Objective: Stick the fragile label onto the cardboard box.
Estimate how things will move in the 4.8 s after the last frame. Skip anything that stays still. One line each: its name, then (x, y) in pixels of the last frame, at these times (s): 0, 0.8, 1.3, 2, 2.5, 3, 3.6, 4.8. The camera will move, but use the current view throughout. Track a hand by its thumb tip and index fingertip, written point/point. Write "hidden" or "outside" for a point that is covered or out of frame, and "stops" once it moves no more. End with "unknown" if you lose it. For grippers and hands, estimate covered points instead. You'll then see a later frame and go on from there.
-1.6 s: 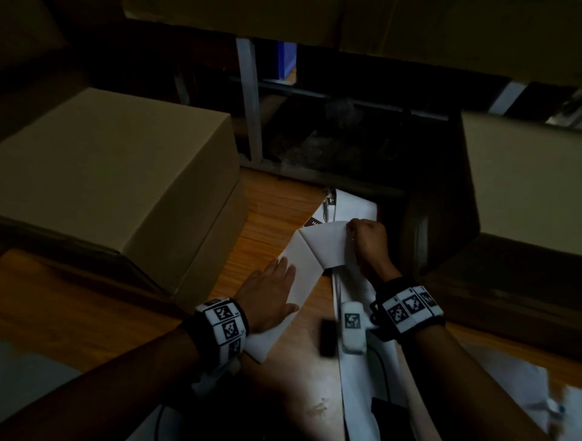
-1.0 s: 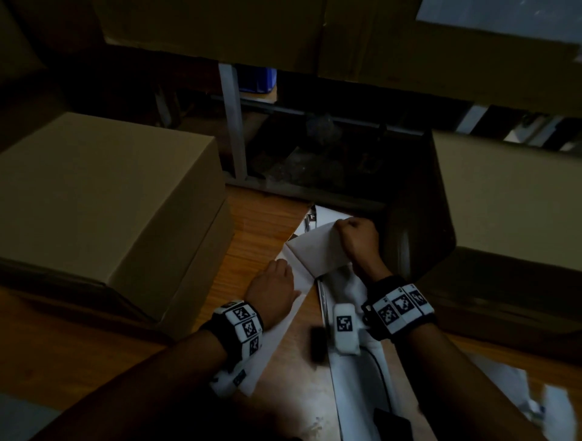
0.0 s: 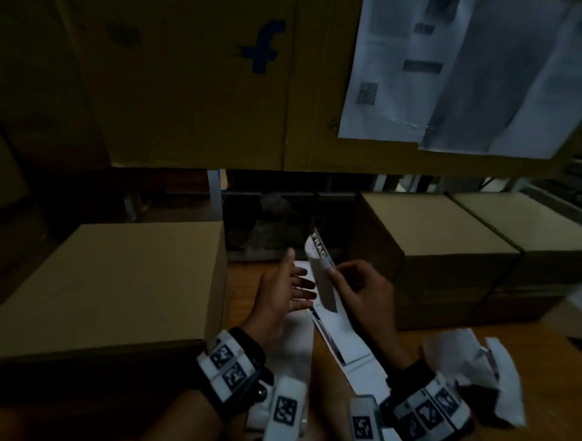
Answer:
fragile label: (320, 264) (346, 276) (220, 289) (135, 215) (163, 245) (161, 257) (165, 259) (160, 261)
left hand: (293, 251)/(310, 273) (351, 311)/(357, 305) (136, 346)/(153, 353) (2, 214)/(9, 236) (77, 258)/(73, 254) (84, 273)/(89, 272) (87, 266)/(94, 267) (13, 394)/(89, 293)
right hand: (328, 271)/(332, 274) (454, 405)/(447, 395) (249, 350)/(269, 348) (125, 218)/(119, 218) (161, 243)/(154, 244) (154, 255)/(152, 258) (154, 254)/(159, 251) (97, 317)/(124, 277)

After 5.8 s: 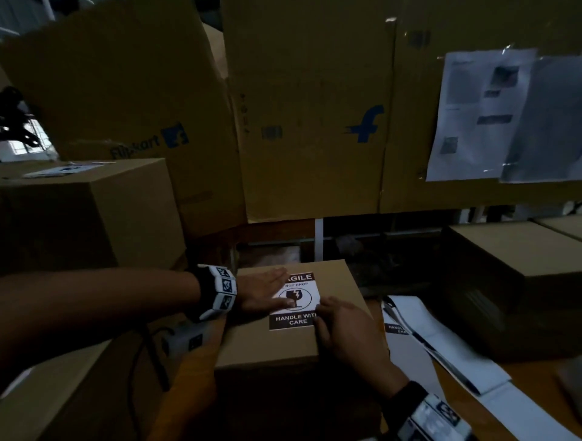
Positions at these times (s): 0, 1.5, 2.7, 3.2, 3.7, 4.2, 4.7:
small cardboard box: (296, 350) (296, 350) (310, 372) (219, 347) hidden hidden outside
left hand: (291, 302)/(284, 270) (284, 362)/(270, 331) (253, 366)/(247, 360) (0, 358)/(10, 343) unknown
right hand: (312, 312)/(308, 311) (277, 309)/(291, 281) (348, 394)/(382, 323) outside/(320, 266) unknown

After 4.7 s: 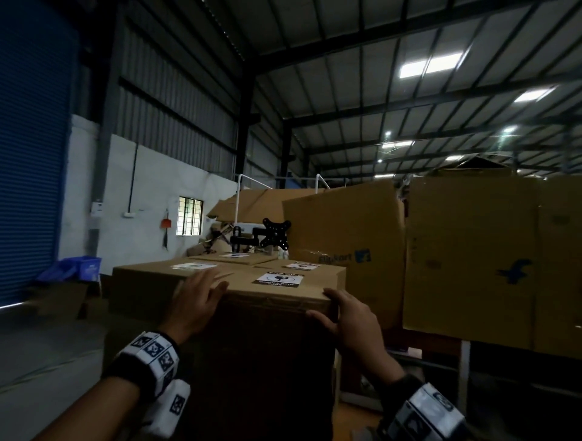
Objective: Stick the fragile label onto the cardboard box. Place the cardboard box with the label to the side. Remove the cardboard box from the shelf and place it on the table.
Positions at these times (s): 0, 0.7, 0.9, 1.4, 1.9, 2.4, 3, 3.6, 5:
small cardboard box: (259, 350) (262, 350) (263, 349) (427, 344) stops
left hand: (225, 280)/(220, 272) (226, 280)/(216, 281) (221, 279)/(212, 284) (312, 276)/(300, 273) outside outside outside outside (415, 400)/(408, 395)
right hand: (303, 310)/(318, 287) (307, 333)/(318, 285) (310, 332)/(319, 286) (382, 325)/(390, 280) outside outside outside outside (528, 428)/(535, 431)

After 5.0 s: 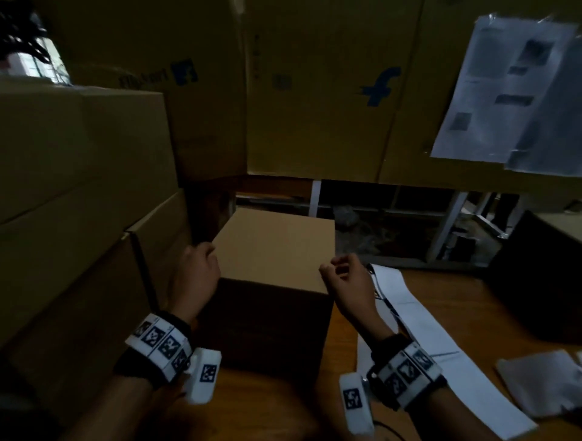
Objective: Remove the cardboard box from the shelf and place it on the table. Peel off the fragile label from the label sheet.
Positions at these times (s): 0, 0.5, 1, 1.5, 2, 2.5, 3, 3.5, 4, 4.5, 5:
strip of label backing paper: (409, 318) (391, 304) (385, 304) (371, 302) (383, 312) (389, 296) (394, 305) (392, 308) (366, 315) (385, 315) (395, 316)
fragile label: (374, 290) (374, 290) (374, 290) (374, 290) (374, 290) (376, 285) (383, 285) (392, 290) (413, 277) (417, 270) (426, 266)
small cardboard box: (270, 286) (261, 275) stops
left hand: (215, 254)/(215, 248) (365, 274)/(356, 263) (405, 368)/(393, 345) (413, 349)/(396, 354) (362, 288)/(356, 286) (364, 286)/(365, 292) (379, 314)/(376, 297) (388, 319)/(386, 293) (371, 316)/(357, 291) (391, 294)/(389, 271) (399, 315)/(389, 292)
right hand: (324, 263)/(333, 263) (407, 319)/(420, 315) (433, 353)/(438, 334) (452, 257)/(455, 265) (456, 247)/(461, 247) (402, 298)/(404, 293) (383, 304)/(378, 301) (387, 302)/(384, 304) (420, 259)/(419, 264) (429, 253)/(433, 257) (444, 246)/(443, 252)

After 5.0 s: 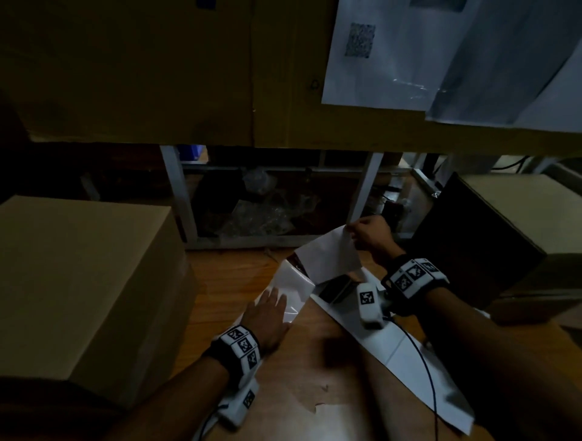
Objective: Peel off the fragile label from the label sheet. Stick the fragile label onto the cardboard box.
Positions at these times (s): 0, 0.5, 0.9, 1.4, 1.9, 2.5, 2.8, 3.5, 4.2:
strip of label backing paper: (318, 291) (231, 333) stops
fragile label: (327, 255) (343, 233) (310, 286) (193, 316) outside outside outside outside outside
small cardboard box: (86, 305) (86, 305) (86, 305) (86, 305) outside outside stops
left hand: (291, 320)/(285, 289) (299, 238)/(304, 265) (287, 271)/(294, 267) (169, 269)/(183, 263) outside outside outside outside outside
right hand: (350, 228)/(349, 235) (343, 218)/(349, 232) (306, 331)/(315, 321) (253, 286)/(231, 301) (55, 246)/(45, 264) (4, 201)/outside outside (46, 258)/(62, 259) (56, 270)/(68, 268)

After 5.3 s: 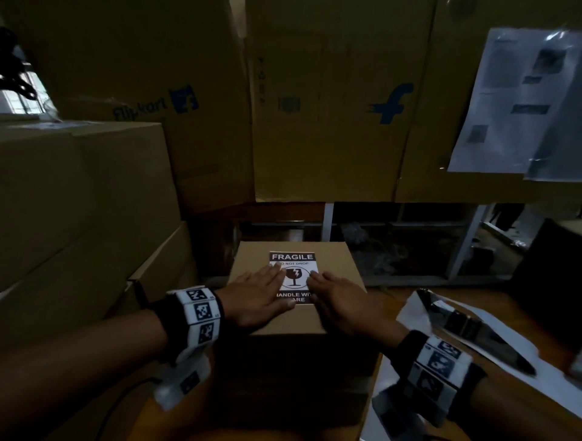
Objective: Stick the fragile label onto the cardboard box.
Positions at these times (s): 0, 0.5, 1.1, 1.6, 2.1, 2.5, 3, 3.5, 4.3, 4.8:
left hand: (292, 301)/(283, 269) (318, 281)/(309, 264) (293, 292)/(285, 263) (292, 311)/(281, 275) (285, 311)/(269, 320) (275, 310)/(270, 315) (323, 275)/(315, 254) (282, 298)/(268, 256) (277, 309)/(268, 313) (273, 304)/(257, 306)
right hand: (310, 295)/(307, 282) (325, 294)/(320, 291) (324, 288)/(323, 288) (311, 305)/(306, 282) (318, 312)/(325, 322) (313, 307)/(308, 300) (319, 324)/(321, 319) (325, 308)/(331, 319) (314, 301)/(315, 304) (316, 294)/(344, 274)

